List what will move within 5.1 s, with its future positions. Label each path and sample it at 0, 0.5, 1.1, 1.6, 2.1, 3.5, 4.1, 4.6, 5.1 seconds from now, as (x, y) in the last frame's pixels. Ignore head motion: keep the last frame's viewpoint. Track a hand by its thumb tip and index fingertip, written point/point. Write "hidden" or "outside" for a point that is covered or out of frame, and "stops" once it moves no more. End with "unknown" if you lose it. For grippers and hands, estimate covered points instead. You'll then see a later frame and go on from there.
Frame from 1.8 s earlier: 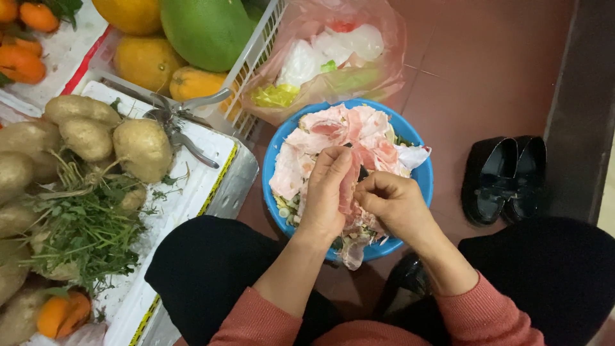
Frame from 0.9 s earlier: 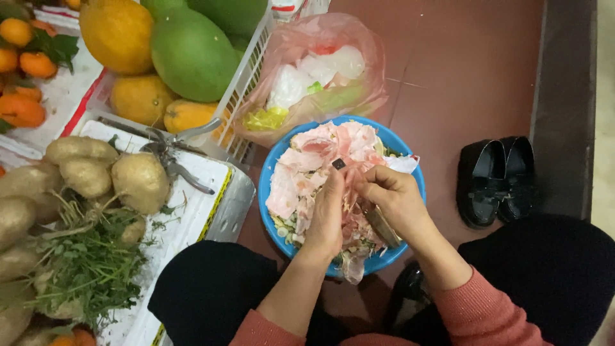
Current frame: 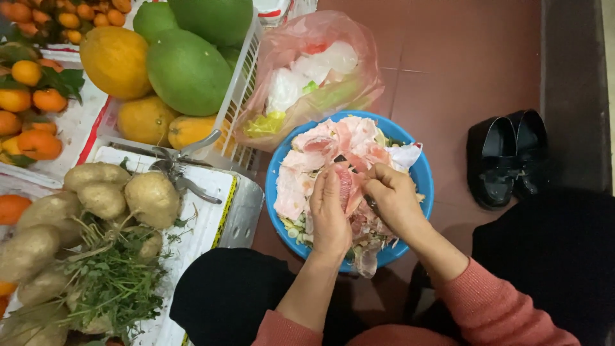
pink pomelo segment: (347, 187) (348, 186) (359, 195) (328, 185) (321, 183) (333, 185) (363, 184) stops
left hand: (331, 176)/(346, 167) (333, 177)/(349, 166) (351, 181)/(357, 174) (318, 162)/(323, 152) (304, 162)/(307, 151) (328, 159)/(319, 149) (362, 179)/(357, 159) (366, 182)/(352, 157) (363, 181)/(357, 159)
right hand: (366, 184)/(362, 190) (365, 172)/(360, 174) (368, 185)/(365, 183) (375, 179)/(363, 187) (340, 206)/(343, 204) (367, 191)/(368, 176) (380, 171)/(380, 136) (382, 168)/(379, 163) (386, 167)/(381, 163)

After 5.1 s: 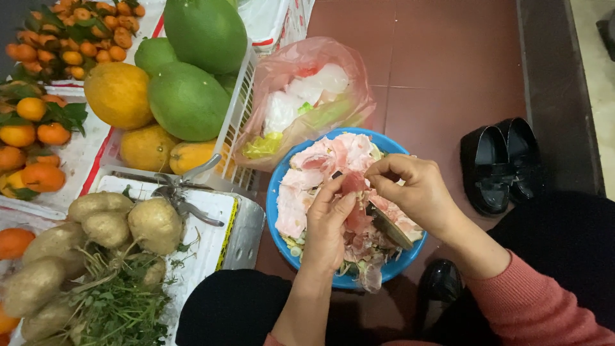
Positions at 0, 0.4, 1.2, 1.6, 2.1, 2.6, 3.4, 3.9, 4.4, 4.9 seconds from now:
pink pomelo segment: (357, 200) (357, 200) (357, 204) (354, 200) (358, 207) (350, 203) (321, 196) (325, 201) (329, 202) (325, 206)
left hand: (354, 195)/(347, 175) (354, 196)/(346, 175) (370, 203)/(349, 181) (352, 200)/(350, 171) (347, 193)/(358, 177) (333, 185)/(348, 170) (299, 180)/(318, 178) (307, 178)/(309, 173) (324, 181)/(324, 178) (310, 175)/(314, 178)
right hand: (374, 181)/(369, 177) (371, 186)/(367, 178) (368, 176)/(370, 177) (376, 189)/(371, 190) (378, 187)/(372, 189) (359, 196)/(363, 193) (362, 201)/(367, 198) (333, 216)/(338, 200) (342, 206)/(344, 201) (343, 225)/(343, 222)

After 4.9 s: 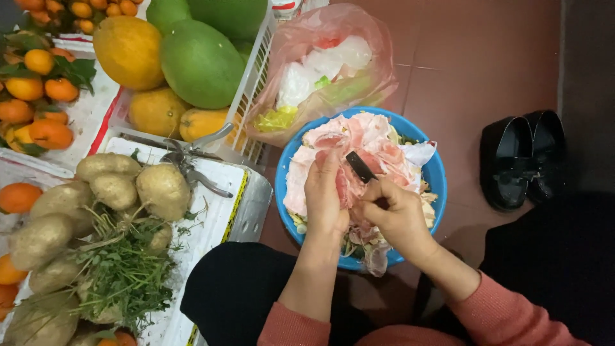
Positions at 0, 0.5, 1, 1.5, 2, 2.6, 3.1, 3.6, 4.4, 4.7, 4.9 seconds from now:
pink pomelo segment: (343, 185) (325, 179) (340, 175) (351, 177) (358, 176) (363, 173) (363, 176) (359, 178) (355, 180) stops
left hand: (332, 150)/(334, 155) (312, 145)/(324, 150) (311, 151)/(327, 138) (349, 165)/(337, 148) (359, 167)/(346, 148) (365, 168)/(350, 149) (364, 170)/(350, 150) (355, 170)/(345, 151) (350, 170)/(340, 151) stops
right hand: (360, 206)/(360, 203) (401, 179)/(404, 174) (333, 184)/(345, 169) (359, 169)/(361, 164) (364, 168)/(366, 163) (371, 171)/(373, 164) (371, 170)/(370, 162) (373, 176)/(370, 173) (373, 178)/(370, 175) (368, 188)/(365, 183) (368, 184)/(365, 181)

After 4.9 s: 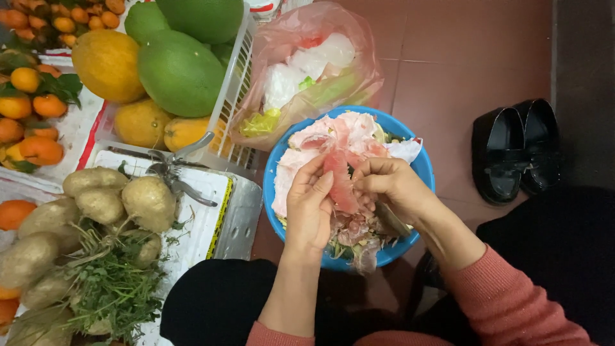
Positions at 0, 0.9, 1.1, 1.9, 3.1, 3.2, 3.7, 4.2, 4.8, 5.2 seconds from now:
pink pomelo segment: (340, 183) (318, 185) (319, 182) (310, 176) (315, 182) (316, 182) (333, 187) (347, 195) (329, 196) (319, 187)
knife with dark blade and wooden handle: (377, 200) (378, 201) (373, 194) (374, 227) (348, 217) (348, 216) (344, 201) (365, 183) (368, 214) (355, 218)
left hand: (332, 173)/(326, 154) (291, 160)/(317, 150) (291, 157)/(318, 158) (282, 160)/(302, 154) (291, 166)/(311, 155) (294, 165)/(313, 154) (316, 165)/(326, 155) (333, 165)/(341, 154) (310, 161)/(324, 149) (302, 168)/(311, 150)
right hand: (357, 186)/(354, 182) (387, 217)/(380, 191) (388, 222)/(378, 185) (384, 255)/(383, 191) (353, 246)/(360, 193) (352, 244)/(358, 192) (354, 231)/(350, 183) (384, 196)/(365, 176) (377, 239)/(373, 186) (361, 244)/(363, 190)

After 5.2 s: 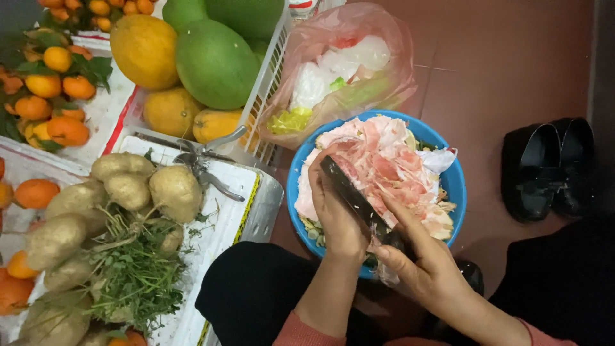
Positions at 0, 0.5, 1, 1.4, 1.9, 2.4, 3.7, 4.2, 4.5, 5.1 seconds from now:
pink pomelo segment: (344, 192) (358, 193) (371, 202) (364, 190) (351, 188) (368, 186) outside hidden hidden hidden
knife with dark blade and wooden handle: (378, 227) (377, 211) (387, 199) (445, 192) (392, 204) (392, 204) (392, 204) (392, 204) (392, 204) (379, 199)
left hand: (328, 172)/(338, 154) (335, 171)/(345, 159) (353, 173)/(358, 160) (347, 168)/(364, 153) (334, 159)/(360, 181) (357, 173)/(358, 153) outside outside (545, 178)/(581, 141) (291, 167)/(287, 154)
right hand: (382, 255)/(387, 199) (376, 237)/(379, 182) (398, 226)/(385, 185) (442, 187)/(420, 165) (407, 192)/(411, 184) (386, 199)/(391, 173) outside outside outside (394, 218)/(384, 185)

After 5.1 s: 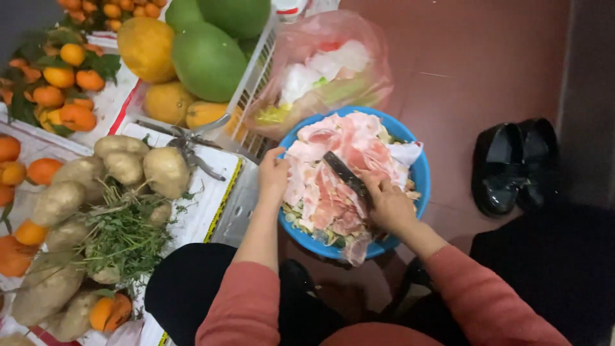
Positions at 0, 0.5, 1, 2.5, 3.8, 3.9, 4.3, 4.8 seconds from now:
knife with dark blade and wooden handle: (361, 189) (371, 184) (388, 177) (362, 175) (354, 221) (353, 220) (345, 204) (343, 194)
pink pomelo segment with white membrane: hidden hidden (329, 147) (321, 198) (303, 170) (304, 171) (320, 178) (329, 190)
left hand: (285, 161)/(283, 150) (323, 136)/(328, 128) (326, 152)/(321, 146) (303, 175)/(315, 167) (285, 147)/(303, 143) (285, 149)/(303, 144) (301, 153)/(316, 148) (317, 158)/(328, 159)
right hand: (375, 208)/(367, 178) (394, 201)/(383, 170) (393, 193)/(387, 178) (354, 193)/(369, 144) (364, 241)/(368, 196) (361, 238)/(366, 193) (353, 224)/(361, 175) (351, 216)/(351, 174)

